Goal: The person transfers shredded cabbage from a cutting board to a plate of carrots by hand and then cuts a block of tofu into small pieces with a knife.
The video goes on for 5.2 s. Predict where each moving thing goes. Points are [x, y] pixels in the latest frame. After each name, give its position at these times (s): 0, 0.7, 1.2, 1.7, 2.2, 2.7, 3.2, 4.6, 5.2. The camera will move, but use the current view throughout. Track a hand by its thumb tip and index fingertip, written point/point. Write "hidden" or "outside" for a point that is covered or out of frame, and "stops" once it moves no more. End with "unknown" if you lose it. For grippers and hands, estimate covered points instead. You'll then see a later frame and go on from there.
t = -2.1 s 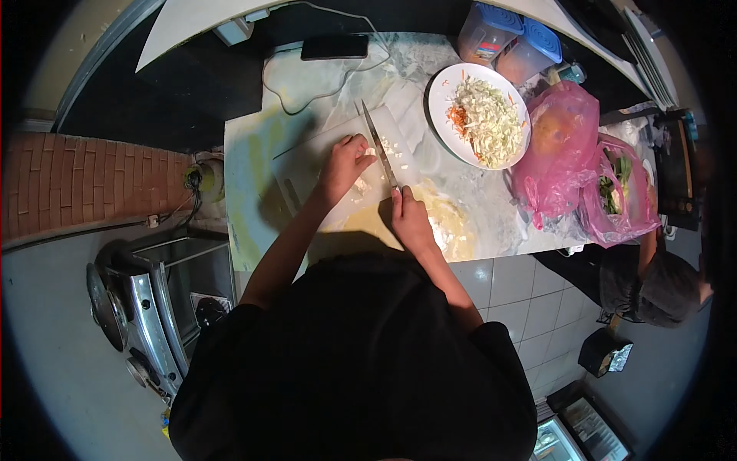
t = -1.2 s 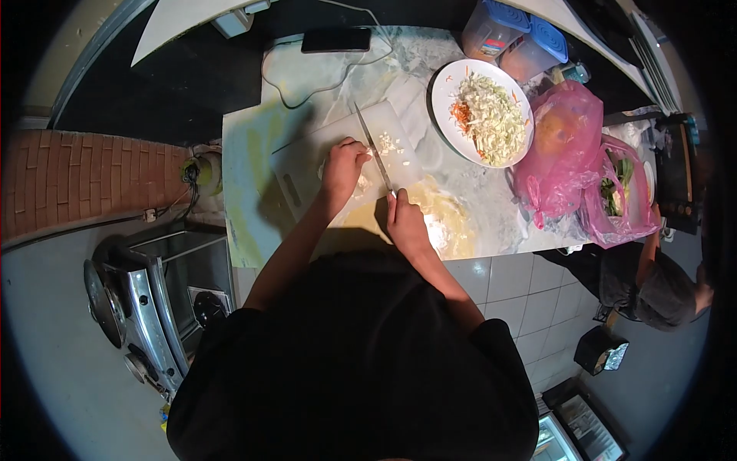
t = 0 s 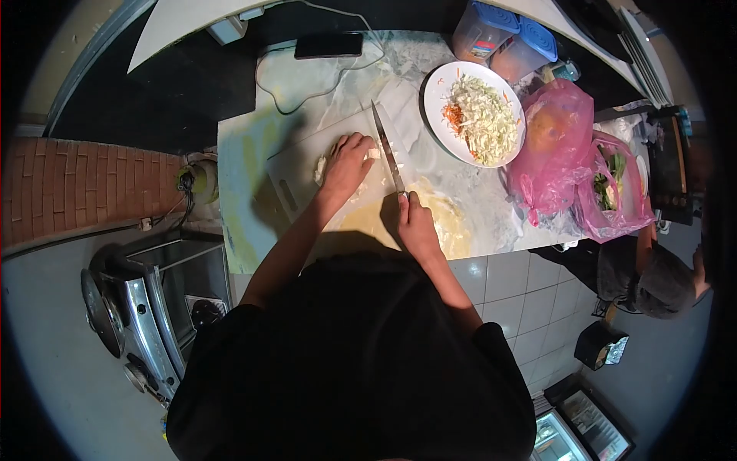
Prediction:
long kitchen knife: [389, 154] [383, 156] [381, 144] [377, 139] [373, 141] [379, 141] [375, 149] stops
right hand: [401, 198]/[406, 204] [391, 197]/[398, 203] [391, 183]/[398, 191] [388, 177]/[395, 185] [382, 177]/[391, 184] [390, 174]/[396, 183] [387, 185]/[394, 194] stops

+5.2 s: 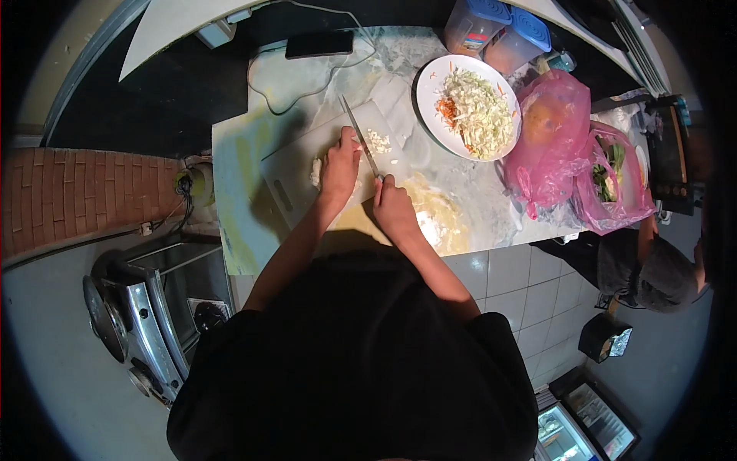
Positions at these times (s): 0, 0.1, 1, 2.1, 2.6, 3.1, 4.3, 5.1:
long kitchen knife: [365, 146] [364, 146] [367, 148] [372, 148] [400, 140] [433, 156] [379, 162] [374, 164]
white tofu strip: [317, 168] [317, 168] [317, 168] [317, 168] hidden hidden hidden [340, 152]
left hand: [357, 151]/[352, 136] [356, 150]/[350, 134] [355, 150]/[352, 134] [355, 149]/[353, 136] [354, 150]/[350, 137] [407, 139]/[409, 133] [346, 159]/[344, 148] [345, 157]/[337, 151]
right hand: [377, 181]/[386, 188] [376, 181]/[385, 188] [378, 182]/[386, 191] [382, 180]/[391, 189] [413, 177]/[414, 185] [436, 197]/[424, 215] [398, 197]/[400, 200] [393, 196]/[397, 204]

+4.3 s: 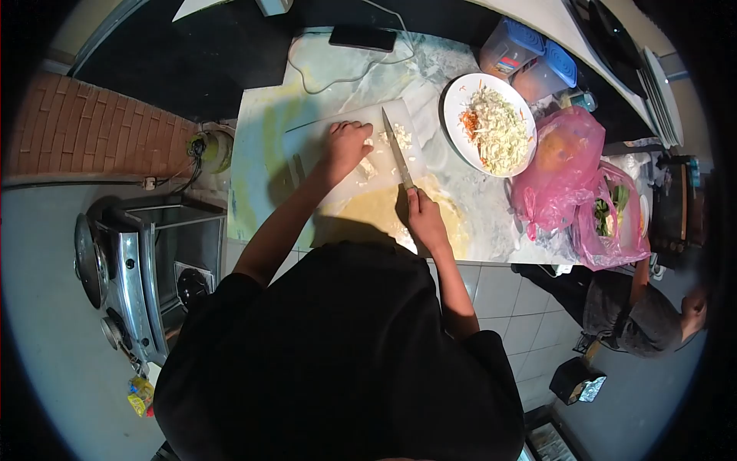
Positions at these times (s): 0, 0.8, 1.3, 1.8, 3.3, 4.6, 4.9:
long kitchen knife: [398, 156] [394, 155] [394, 157] [401, 151] [385, 149] stops
right hand: [411, 191]/[411, 196] [407, 188]/[408, 198] [406, 192]/[414, 199] [408, 186]/[408, 194] [390, 179]/[400, 187] [397, 177]/[403, 187] [390, 179]/[396, 189]

